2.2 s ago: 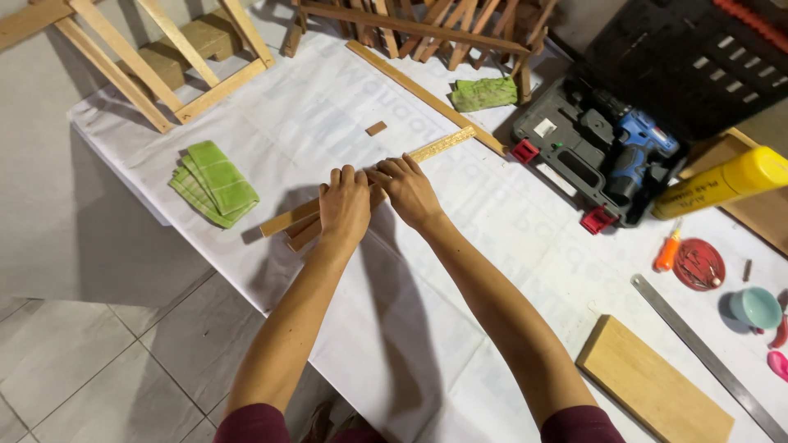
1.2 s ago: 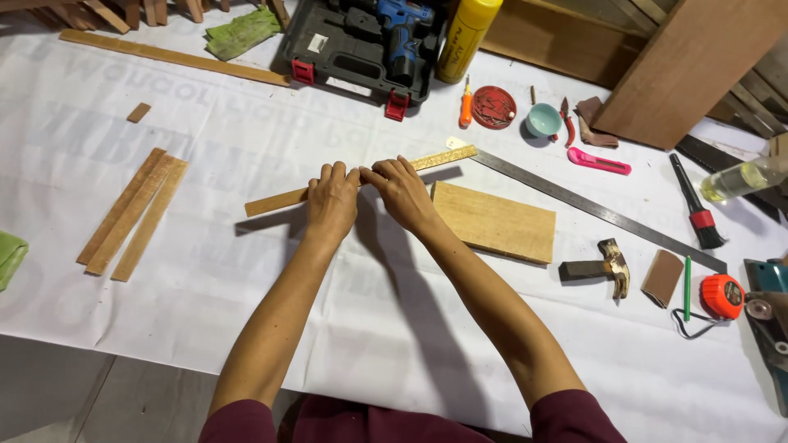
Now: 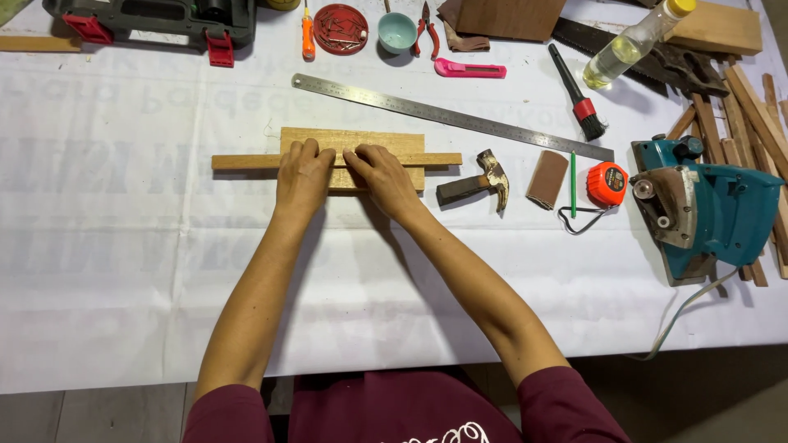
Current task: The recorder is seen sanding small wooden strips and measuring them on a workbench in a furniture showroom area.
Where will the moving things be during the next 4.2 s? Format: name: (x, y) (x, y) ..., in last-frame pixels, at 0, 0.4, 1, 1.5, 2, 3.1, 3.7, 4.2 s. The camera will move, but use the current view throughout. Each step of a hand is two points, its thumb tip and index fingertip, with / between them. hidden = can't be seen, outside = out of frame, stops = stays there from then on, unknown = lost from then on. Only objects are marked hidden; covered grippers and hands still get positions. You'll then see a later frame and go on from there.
long thin wooden strip: (336, 161) (335, 161) (350, 170) (359, 181) stops
orange tape measure: (606, 183) (606, 183) (606, 183) (606, 183) (606, 183) (606, 207) (605, 202) (525, 179)
left hand: (329, 164)/(330, 158) (336, 169)/(338, 151) (418, 195)/(425, 172) (488, 200)/(500, 181) (567, 208)/(580, 188) (621, 214)/(644, 192) (607, 211)/(634, 183) (533, 203)/(535, 149)
right hand: (359, 173)/(347, 150) (365, 179)/(351, 154) (429, 203)/(430, 178) (499, 214)/(504, 187) (575, 215)/(581, 196) (628, 217)/(649, 195) (624, 214)/(657, 189) (540, 197)/(565, 156)

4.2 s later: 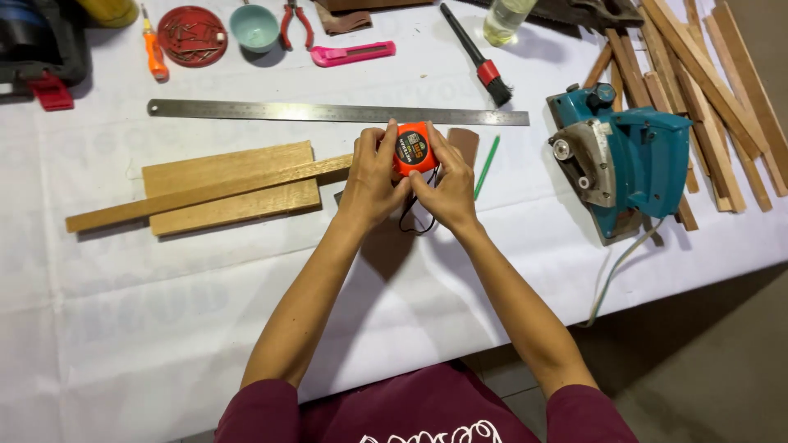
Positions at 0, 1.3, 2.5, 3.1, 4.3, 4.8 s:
long thin wooden strip: (215, 192) (194, 191) (189, 189) (188, 182) stops
orange tape measure: (414, 148) (285, 236) (285, 236) (285, 236) (290, 209) (284, 193)
left hand: (409, 180)/(392, 121) (232, 213)/(234, 188) (290, 175)/(295, 158) (358, 191)/(367, 173) (286, 238)/(275, 186) (283, 217)/(275, 171)
right hand: (414, 173)/(430, 121) (261, 207)/(251, 188) (311, 176)/(299, 155) (375, 192)/(373, 171) (300, 187)/(294, 183) (301, 168)/(299, 168)

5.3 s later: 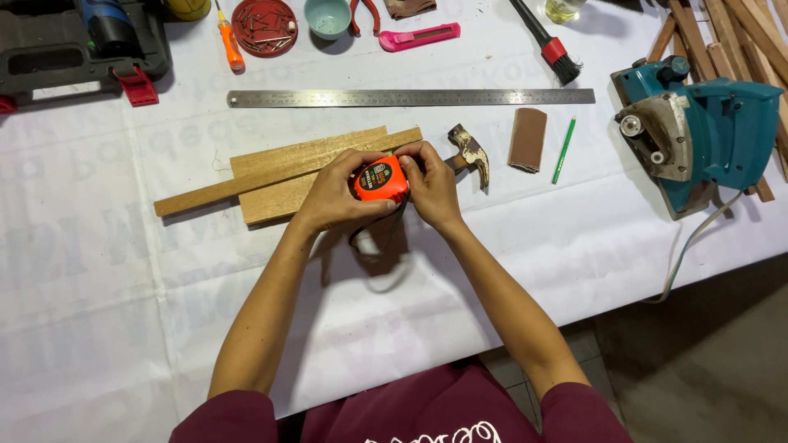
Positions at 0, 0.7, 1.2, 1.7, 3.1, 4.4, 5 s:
long thin wooden strip: (289, 171) (289, 171) (289, 171) (289, 171) (289, 171) (279, 164) (266, 161)
orange tape measure: (379, 180) (380, 201) stops
green pencil: (563, 151) (563, 151) (563, 151) (556, 136) (341, 205) (324, 245) (324, 245)
left hand: (390, 209)/(381, 160) (390, 225)/(381, 174) (511, 160)/(521, 141) (574, 150)/(572, 144) (348, 226)/(334, 194) (296, 217)/(302, 144) (288, 202)/(289, 143)
right hand: (401, 157)/(399, 157) (401, 179)/(392, 168) (525, 152)/(524, 140) (587, 162)/(582, 146) (360, 222)/(345, 196) (334, 202)/(304, 127) (329, 195)/(312, 137)

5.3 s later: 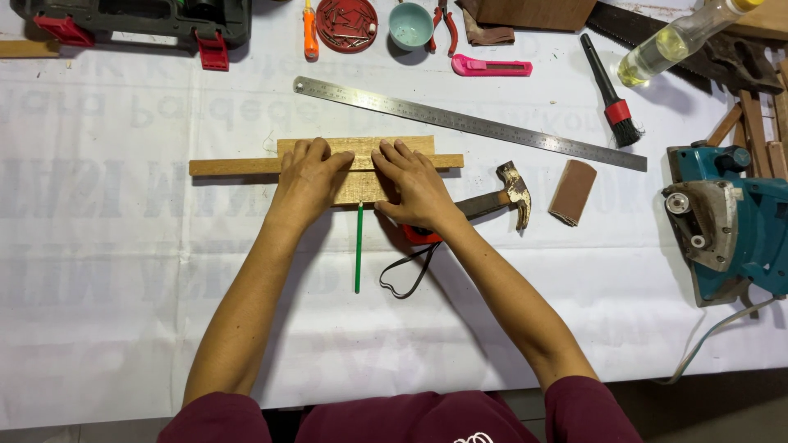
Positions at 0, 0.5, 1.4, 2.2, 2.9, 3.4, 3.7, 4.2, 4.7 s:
long thin wooden strip: (326, 164) (318, 168) (401, 187) stops
orange tape measure: (420, 231) (420, 231) (426, 214) (438, 197) (436, 185) (430, 183) (426, 188) (426, 178) (410, 161)
left hand: (346, 174)/(349, 159) (333, 171)/(334, 163) (426, 235)/(414, 184) (450, 229)/(437, 169) (461, 216)/(448, 175) (447, 198)/(447, 174) (440, 220)/(447, 164) (428, 205)/(451, 153) (419, 182)/(426, 147)
right hand: (379, 208)/(375, 152) (374, 204)/(362, 151) (441, 212)/(433, 184) (471, 188)/(460, 179) (477, 172)/(464, 171) (476, 170)/(465, 166) (477, 170)/(462, 169) (462, 186)/(462, 167) (462, 177)/(457, 164)

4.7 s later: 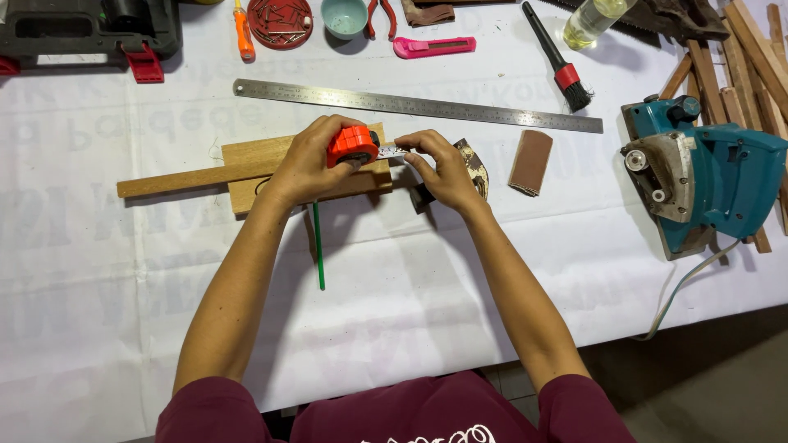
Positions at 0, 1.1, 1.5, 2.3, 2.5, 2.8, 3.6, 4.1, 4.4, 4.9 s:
long thin wooden strip: (259, 170) (259, 170) (259, 170) (239, 188) (252, 180) (262, 170) (249, 162) (238, 169) (235, 170) (230, 166)
orange tape measure: (353, 146) (367, 141) (367, 137) (372, 140) (384, 141) (386, 140) (383, 141) (355, 145) stops
left hand: (356, 166)/(358, 129) (365, 161)/(377, 125) (373, 157)/(374, 121) (377, 164)/(379, 125) (390, 163)/(392, 127) (393, 160)/(395, 124) (383, 162)/(393, 124) (354, 167)/(363, 128) stops
right hand: (403, 156)/(397, 144) (404, 152)/(397, 139) (388, 168)/(381, 133) (393, 161)/(392, 149) (406, 163)/(399, 136) (405, 163)/(399, 141) (395, 165)/(395, 154) (394, 165)/(393, 150) (397, 156)/(390, 147) (387, 148)/(382, 148)

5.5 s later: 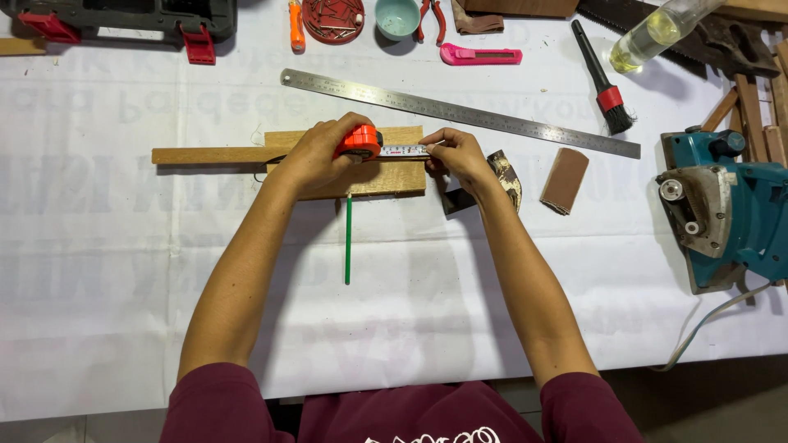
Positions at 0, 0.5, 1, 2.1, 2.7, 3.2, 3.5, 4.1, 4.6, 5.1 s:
long thin wooden strip: (289, 154) (292, 156) (289, 153) (294, 154) (297, 153) (297, 154) (298, 153) (301, 155) (302, 152) (307, 153)
orange tape measure: (358, 141) (352, 143) (350, 143) (337, 145) (328, 143) (310, 143) (309, 144) (306, 145) (298, 142) (291, 145)
left hand: (358, 164)/(370, 128) (349, 167)/(362, 129) (345, 166)/(360, 130) (330, 167)/(345, 128) (327, 166)/(338, 126) (311, 169)/(321, 129) (307, 170)/(319, 131) (302, 170)/(315, 131) (297, 167)/(306, 128) (301, 169)/(303, 133)
right hand: (430, 147)/(422, 145) (407, 154)/(394, 141) (381, 158)/(376, 145) (355, 188)/(363, 156) (372, 190)/(365, 152) (366, 183)/(364, 151) (361, 187)/(350, 150) (360, 185)/(346, 152) (360, 182)/(348, 147) (363, 185)/(342, 150)

